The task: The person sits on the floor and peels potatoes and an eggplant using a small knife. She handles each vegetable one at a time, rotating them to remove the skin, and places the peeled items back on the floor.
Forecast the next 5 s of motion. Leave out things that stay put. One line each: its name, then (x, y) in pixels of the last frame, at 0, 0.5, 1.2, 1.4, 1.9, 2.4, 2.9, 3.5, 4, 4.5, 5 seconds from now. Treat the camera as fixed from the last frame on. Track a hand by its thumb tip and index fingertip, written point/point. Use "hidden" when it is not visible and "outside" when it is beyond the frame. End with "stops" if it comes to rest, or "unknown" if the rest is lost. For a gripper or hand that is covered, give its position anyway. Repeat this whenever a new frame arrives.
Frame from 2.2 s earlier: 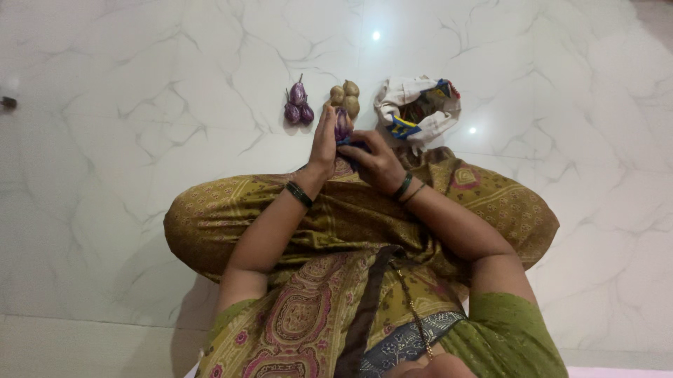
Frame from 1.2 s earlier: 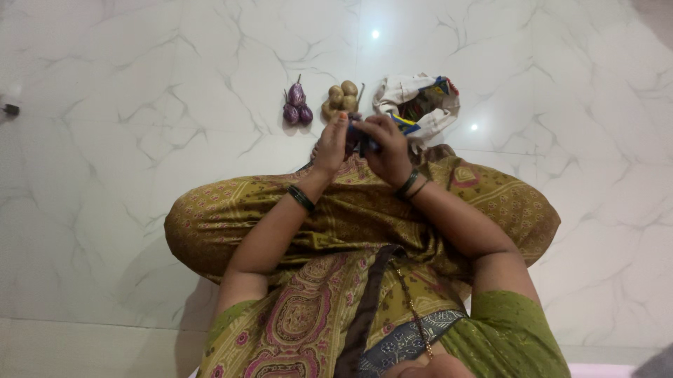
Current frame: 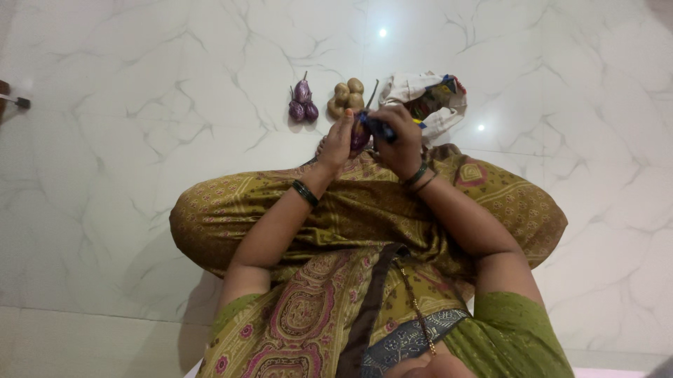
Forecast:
purple eggplant with long stem: (360, 135) (357, 140) (360, 136) (354, 128) (360, 135) (360, 136) (352, 125) (349, 124) (352, 135) (358, 139) (360, 137)
small blue cloth: (377, 127) (379, 128) (379, 124) (360, 141) (377, 127) (375, 128) (353, 145) (349, 145) (362, 138) (370, 131) (373, 126)
left hand: (346, 113)/(367, 114) (356, 118)/(365, 113) (356, 114)/(369, 112) (344, 110)/(359, 112) (349, 115)/(366, 115) (350, 115)/(367, 114) (338, 110)/(363, 107) (335, 110)/(352, 108) (337, 113)/(360, 113) (348, 115)/(366, 114) (346, 111)/(369, 114)
right hand: (374, 127)/(373, 113) (372, 126)/(372, 116) (373, 124)/(372, 113) (365, 145)/(358, 133) (373, 128)/(370, 115) (375, 127)/(372, 117) (357, 148)/(352, 139) (358, 154)/(346, 145) (371, 142)/(358, 127) (375, 135)/(365, 120) (381, 130)/(369, 115)

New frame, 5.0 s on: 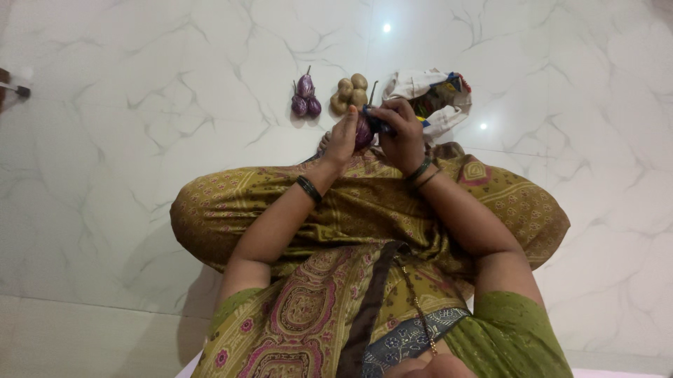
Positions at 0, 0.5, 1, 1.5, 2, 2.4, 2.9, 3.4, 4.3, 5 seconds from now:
purple eggplant with long stem: (363, 132) (359, 131) (356, 118) (364, 133) (364, 130) (358, 125) (364, 138) (357, 125) (357, 120) (359, 119)
small blue cloth: (376, 122) (366, 128) (356, 141) (380, 128) (375, 129) (365, 144) (378, 129) (373, 137) (365, 128) (367, 126)
left hand: (349, 106)/(373, 110) (342, 106)/(371, 114) (337, 101)/(360, 99) (357, 111)/(374, 110) (351, 111)/(373, 114) (343, 107)/(364, 114) (356, 109)/(372, 121) (345, 104)/(360, 120) stops
right hand: (385, 126)/(373, 110) (378, 134)/(365, 123) (358, 151)/(356, 138) (374, 131)/(375, 116) (374, 135)/(372, 122) (375, 145)/(364, 133) (379, 128)/(372, 115) (373, 136)/(367, 123) (367, 142)/(362, 131) (367, 140)/(363, 129)

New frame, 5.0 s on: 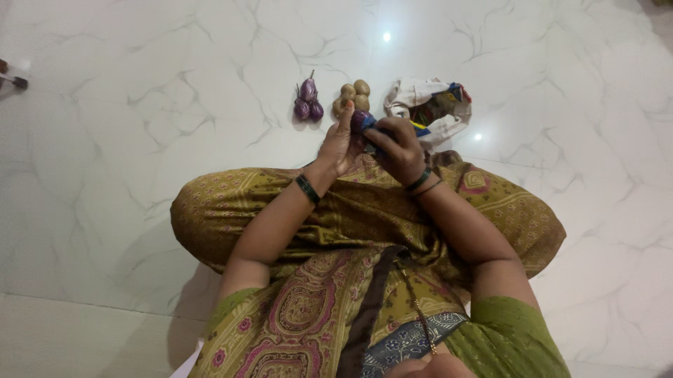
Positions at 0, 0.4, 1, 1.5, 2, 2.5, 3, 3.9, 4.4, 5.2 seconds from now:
purple eggplant with long stem: (360, 121) (358, 119) (357, 120) (361, 143) (354, 122) (360, 127) (364, 135) (355, 123) (354, 122) (361, 132)
small blue cloth: (369, 127) (367, 130) (390, 128) (375, 133) (354, 144) (365, 142) (375, 132) (356, 144) (358, 140) (369, 137)
left hand: (346, 106)/(364, 118) (345, 103)/(361, 116) (343, 99)/(358, 118) (358, 116)/(369, 117) (340, 102)/(357, 111) (348, 106)/(366, 116) (350, 108)/(371, 119) (339, 101)/(358, 108) (339, 105)/(350, 98) (350, 113)/(365, 118)
right hand: (368, 141)/(365, 130) (367, 143)/(365, 134) (389, 131)/(387, 118) (378, 135)/(369, 125) (362, 159)/(354, 148) (369, 143)/(362, 132) (371, 143)/(373, 120) (365, 157)/(356, 145) (361, 152)/(354, 141) (375, 137)/(367, 127)

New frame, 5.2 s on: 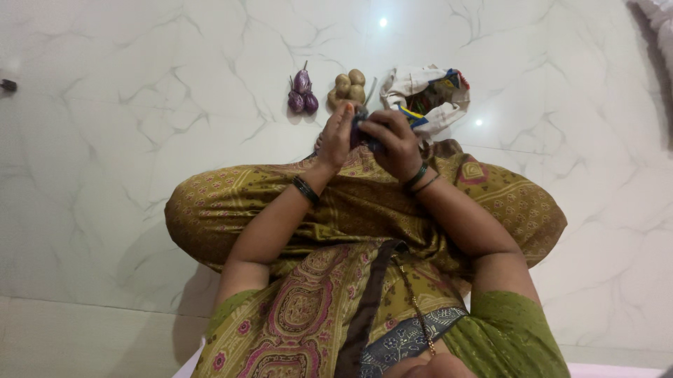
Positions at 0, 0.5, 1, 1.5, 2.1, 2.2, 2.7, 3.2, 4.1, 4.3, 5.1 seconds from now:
purple eggplant with long stem: (357, 127) (354, 120) (350, 118) (348, 116) (349, 118) (349, 117) (352, 119) (357, 129) (349, 115) (360, 132) (365, 134)
small blue cloth: (366, 133) (355, 136) (350, 136) (348, 140) (348, 140) (348, 138) (352, 136) (366, 132) (349, 137) (374, 127) (386, 109)
left hand: (346, 108)/(362, 113) (338, 102)/(359, 108) (331, 100)/(357, 106) (327, 100)/(347, 95) (330, 101)/(353, 107) (332, 99)/(355, 105) (335, 101)/(358, 105) (339, 104)/(366, 108) (327, 97)/(360, 101) (340, 105)/(371, 111) (347, 106)/(380, 107)
right hand: (372, 133)/(363, 123) (361, 145)/(355, 134) (359, 151)/(349, 140) (358, 149)/(349, 141) (356, 150)/(348, 140) (355, 151)/(347, 140) (355, 146)/(352, 138) (368, 136)/(362, 123) (354, 147)/(349, 138) (369, 134)/(369, 117) (389, 113)/(383, 102)

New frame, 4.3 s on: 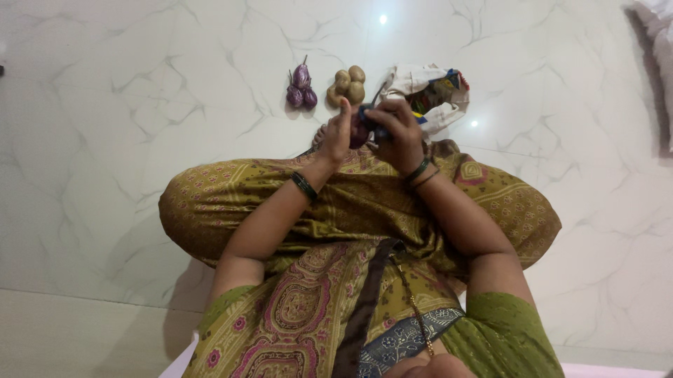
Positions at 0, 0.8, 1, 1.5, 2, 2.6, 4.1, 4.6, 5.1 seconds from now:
small blue cloth: (374, 124) (387, 107) (375, 120) (392, 104) (382, 120) (394, 105) (375, 121) (397, 103) (377, 119)
left hand: (340, 101)/(371, 108) (348, 102)/(379, 104) (349, 98)/(378, 110) (349, 102)/(380, 110) (350, 103)/(380, 106) (356, 103)/(383, 107) (369, 121)/(368, 99) (370, 123)/(370, 105) (368, 116)/(372, 111)
right hand: (369, 131)/(369, 114) (389, 110)/(384, 99) (385, 118)/(374, 109) (392, 106)/(386, 94) (384, 114)/(378, 104) (389, 106)/(385, 96) (379, 121)/(371, 106) (394, 109)/(390, 93) (382, 116)/(376, 103)

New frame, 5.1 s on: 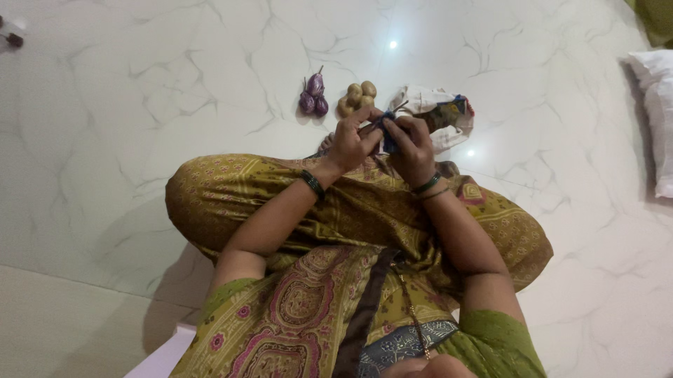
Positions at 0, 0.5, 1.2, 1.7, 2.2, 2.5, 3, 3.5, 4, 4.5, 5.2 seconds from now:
purple eggplant with long stem: (369, 133) (366, 141) (364, 145) (369, 146) (364, 139) (364, 139) (362, 141) (369, 138) (364, 135) (357, 124) (365, 139)
small blue cloth: (388, 131) (404, 120) (423, 113) (414, 131) (445, 120) (415, 128) (377, 147) (378, 143) (378, 135) (359, 143) (372, 133)
left hand: (379, 128)/(383, 123) (370, 123)/(391, 110) (375, 122)/(399, 110) (379, 127)/(389, 117) (372, 121)/(381, 110) (370, 119)/(379, 123) (344, 102)/(370, 120) (351, 108)/(372, 126) (341, 102)/(373, 120) (330, 96)/(367, 111) (346, 103)/(377, 119)
right hand: (392, 128)/(389, 116) (400, 122)/(400, 110) (420, 108)/(422, 103) (407, 121)/(406, 118) (439, 106)/(437, 112) (406, 117)/(408, 112) (372, 144)/(369, 128) (375, 141)/(372, 125) (370, 134)/(366, 123) (367, 147)/(358, 140) (366, 141)/(367, 129)

